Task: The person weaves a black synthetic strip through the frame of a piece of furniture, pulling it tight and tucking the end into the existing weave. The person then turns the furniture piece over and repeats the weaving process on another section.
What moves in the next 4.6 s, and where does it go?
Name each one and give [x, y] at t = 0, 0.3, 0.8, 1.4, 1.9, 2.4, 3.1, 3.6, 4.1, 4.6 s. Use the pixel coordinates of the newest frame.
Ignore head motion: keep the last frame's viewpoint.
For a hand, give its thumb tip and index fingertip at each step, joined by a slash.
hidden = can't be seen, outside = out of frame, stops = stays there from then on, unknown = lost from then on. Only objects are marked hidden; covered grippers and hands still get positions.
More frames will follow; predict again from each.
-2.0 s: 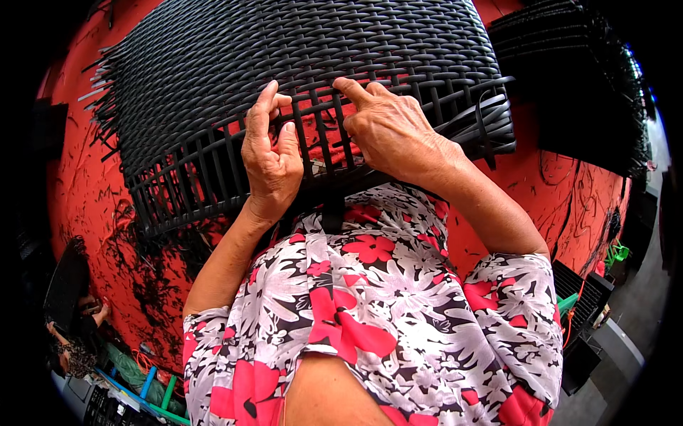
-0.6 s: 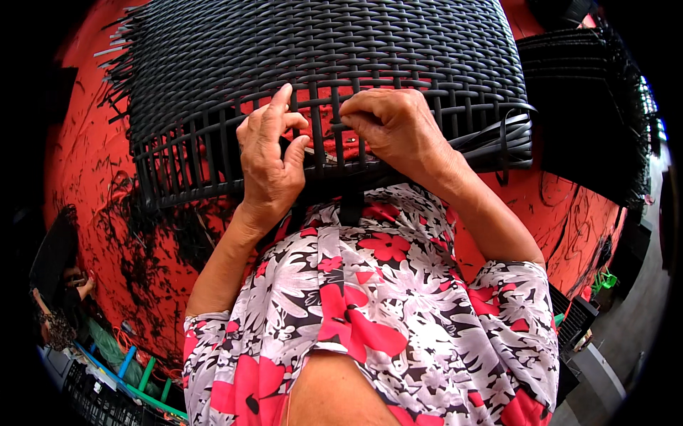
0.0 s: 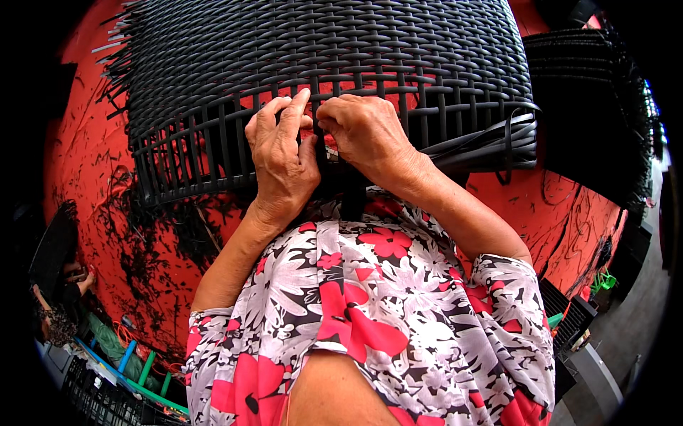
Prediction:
black synthetic weaving strip: [319, 124] [324, 130] [323, 134] [277, 121] [279, 123] [252, 128] [221, 148] [225, 136] [218, 140] [239, 131]
left hand: [308, 133]/[305, 90] [318, 138]/[310, 90] [321, 139]/[310, 86] [253, 128]/[226, 75] [274, 131]/[268, 83] [226, 141]/[210, 103] [220, 153]/[190, 113] [216, 148]/[195, 113] [211, 144]/[201, 121] [215, 148]/[205, 110]
right hand: [330, 125]/[330, 122] [341, 128]/[339, 121] [338, 131]/[337, 124] [295, 131]/[291, 118] [290, 120]/[290, 119] [270, 128]/[267, 121] [231, 147]/[220, 141] [236, 127]/[237, 131] [229, 133]/[224, 126] [246, 127]/[242, 120]

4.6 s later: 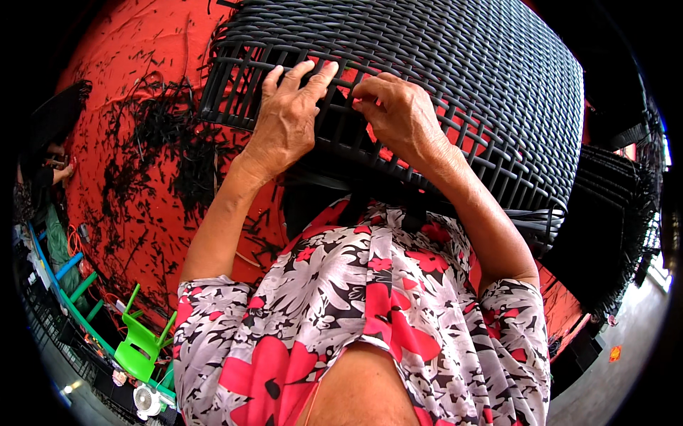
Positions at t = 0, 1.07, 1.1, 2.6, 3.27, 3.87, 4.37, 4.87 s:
black synthetic weaving strip: [350, 102] [297, 94] [295, 95] [270, 66] [274, 61] [245, 68] [428, 139] [503, 177]
left hand: [312, 102]/[333, 63] [273, 94]/[279, 57] [273, 93]/[276, 58] [219, 66]/[196, 24] [247, 76]/[249, 41] [98, 84]/[93, 78] [144, 31]/[132, 21] [504, 170]/[514, 167]
right hand: [361, 104]/[358, 95] [299, 93]/[306, 87] [299, 92]/[306, 86] [257, 70]/[257, 76] [259, 61]/[270, 60] [435, 146]/[445, 106] [497, 180]/[511, 170] [541, 194]/[544, 192]

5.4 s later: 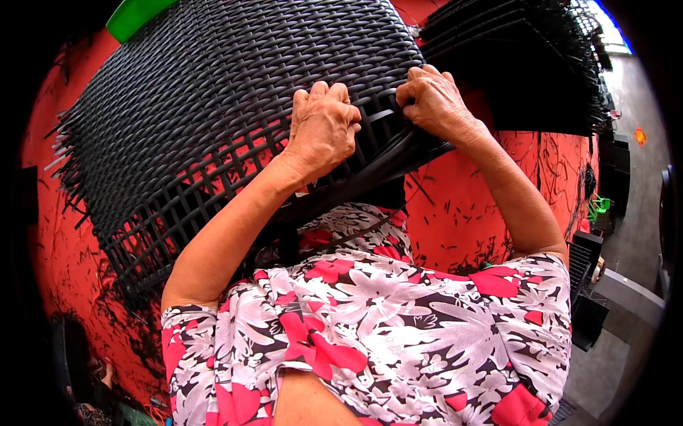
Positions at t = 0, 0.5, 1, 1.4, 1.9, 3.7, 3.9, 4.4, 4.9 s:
black synthetic weaving strip: [379, 115] [385, 113] [383, 114] [384, 115] [297, 146] [268, 160] [271, 162] [252, 167] [232, 164]
left hand: [354, 126]/[354, 122] [356, 132]/[356, 130] [346, 125]/[351, 124] [354, 141]/[356, 139] [274, 158]/[273, 148] [94, 235]/[94, 227] [83, 238]/[90, 237] [236, 215]/[220, 193] [233, 217]/[219, 199]
right hand: [410, 107]/[403, 104] [416, 105]/[420, 109] [406, 115]/[409, 107] [402, 100]/[414, 103] [427, 120]/[428, 112] [444, 68]/[445, 61] [443, 66]/[457, 60] [334, 161]/[337, 149] [302, 191]/[286, 164]

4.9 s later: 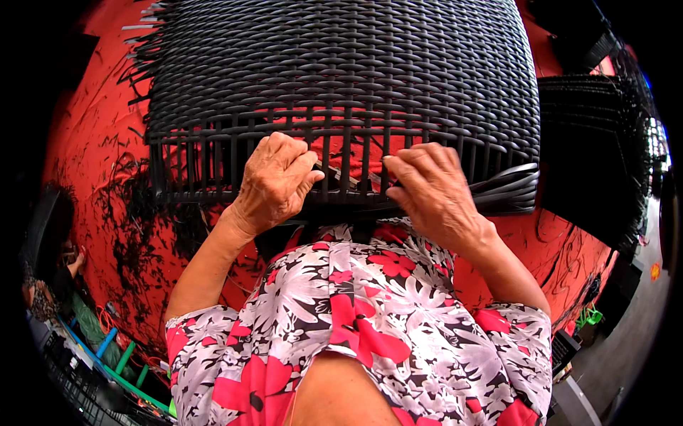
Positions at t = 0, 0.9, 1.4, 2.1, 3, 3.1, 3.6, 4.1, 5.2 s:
black synthetic weaving strip: [347, 131] [292, 117] [268, 111] [268, 111] hidden hidden hidden hidden hidden
black synthetic weaving strip: hidden hidden hidden hidden hidden [490, 162] [493, 149] [482, 145] [504, 173]
left hand: [319, 176]/[315, 154] [325, 195]/[332, 178] [342, 193]/[343, 176] [340, 198]/[345, 178] [348, 202]/[345, 183] [397, 190]/[403, 170] [460, 148]/[463, 148] [478, 138]/[473, 151] [429, 157]/[413, 163]
right hand: [396, 185]/[397, 157] [335, 172]/[301, 121] [264, 121]/[237, 88] [319, 141]/[291, 89] [524, 140]/[523, 131] [520, 160]/[522, 149] [526, 165]/[527, 153] [509, 159]/[510, 146] [596, 167]/[592, 150]

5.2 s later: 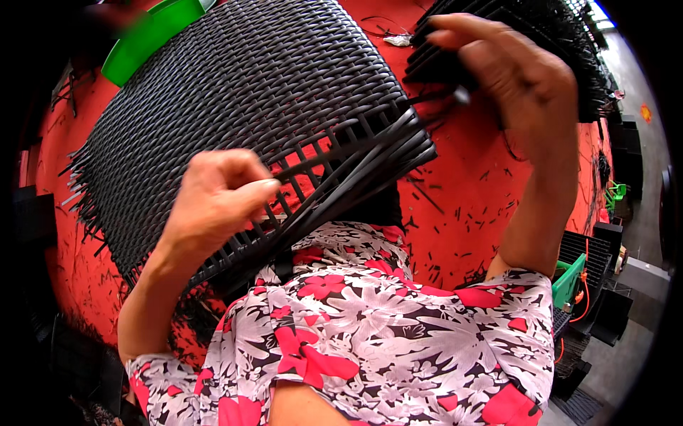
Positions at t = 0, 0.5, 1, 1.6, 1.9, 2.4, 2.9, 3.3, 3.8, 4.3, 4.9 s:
black synthetic weaving strip: [357, 146] [372, 132] [362, 179] [347, 183] [401, 117] [404, 96] [403, 113] [403, 122] [393, 118] [350, 147] [361, 137]
left hand: [274, 185]/[267, 198] [271, 195]/[269, 201] [289, 200]/[290, 207] [325, 186]/[324, 191] [341, 135]/[346, 122] [357, 131]/[362, 124] [362, 129]/[370, 93] [372, 140]/[385, 97] [368, 124]/[378, 86] [335, 145]/[318, 95] [335, 148]/[348, 110]
right hand: [450, 58]/[437, 44] [496, 102]/[494, 97] [436, 154]/[435, 148] [383, 187]/[366, 176] [414, 123]/[403, 115] [422, 100]/[423, 99] [416, 116]/[441, 116] [411, 118]/[432, 117] [409, 109]/[421, 104] [368, 144]/[360, 138] [375, 135]/[375, 135]

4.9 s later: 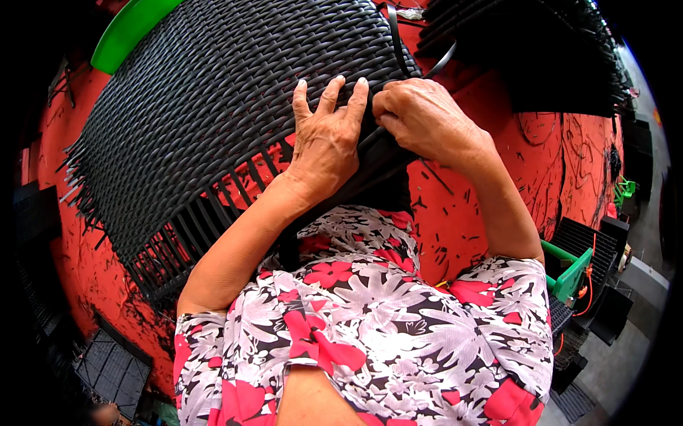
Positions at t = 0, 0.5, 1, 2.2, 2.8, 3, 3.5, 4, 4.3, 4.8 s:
black synthetic weaving strip: [376, 115] [341, 121] [342, 134] [285, 177] [266, 186] [266, 197] [262, 185] [238, 210] [245, 188] [216, 216]
left hand: [348, 125]/[363, 86] [331, 117]/[312, 56] [325, 145]/[332, 98] [272, 182]/[249, 140] [263, 190]/[259, 180] [259, 197]/[242, 172] [252, 188]/[232, 151] [225, 205]/[189, 171] [224, 202]/[201, 169] [215, 221]/[205, 213]
right hand: [391, 113]/[391, 114] [352, 122]/[343, 112] [356, 133]/[353, 134] [299, 173]/[292, 167] [278, 186]/[264, 177] [276, 196]/[267, 189] [275, 185]/[281, 180] [251, 204]/[240, 196] [254, 187]/[259, 184] [226, 217]/[212, 207]

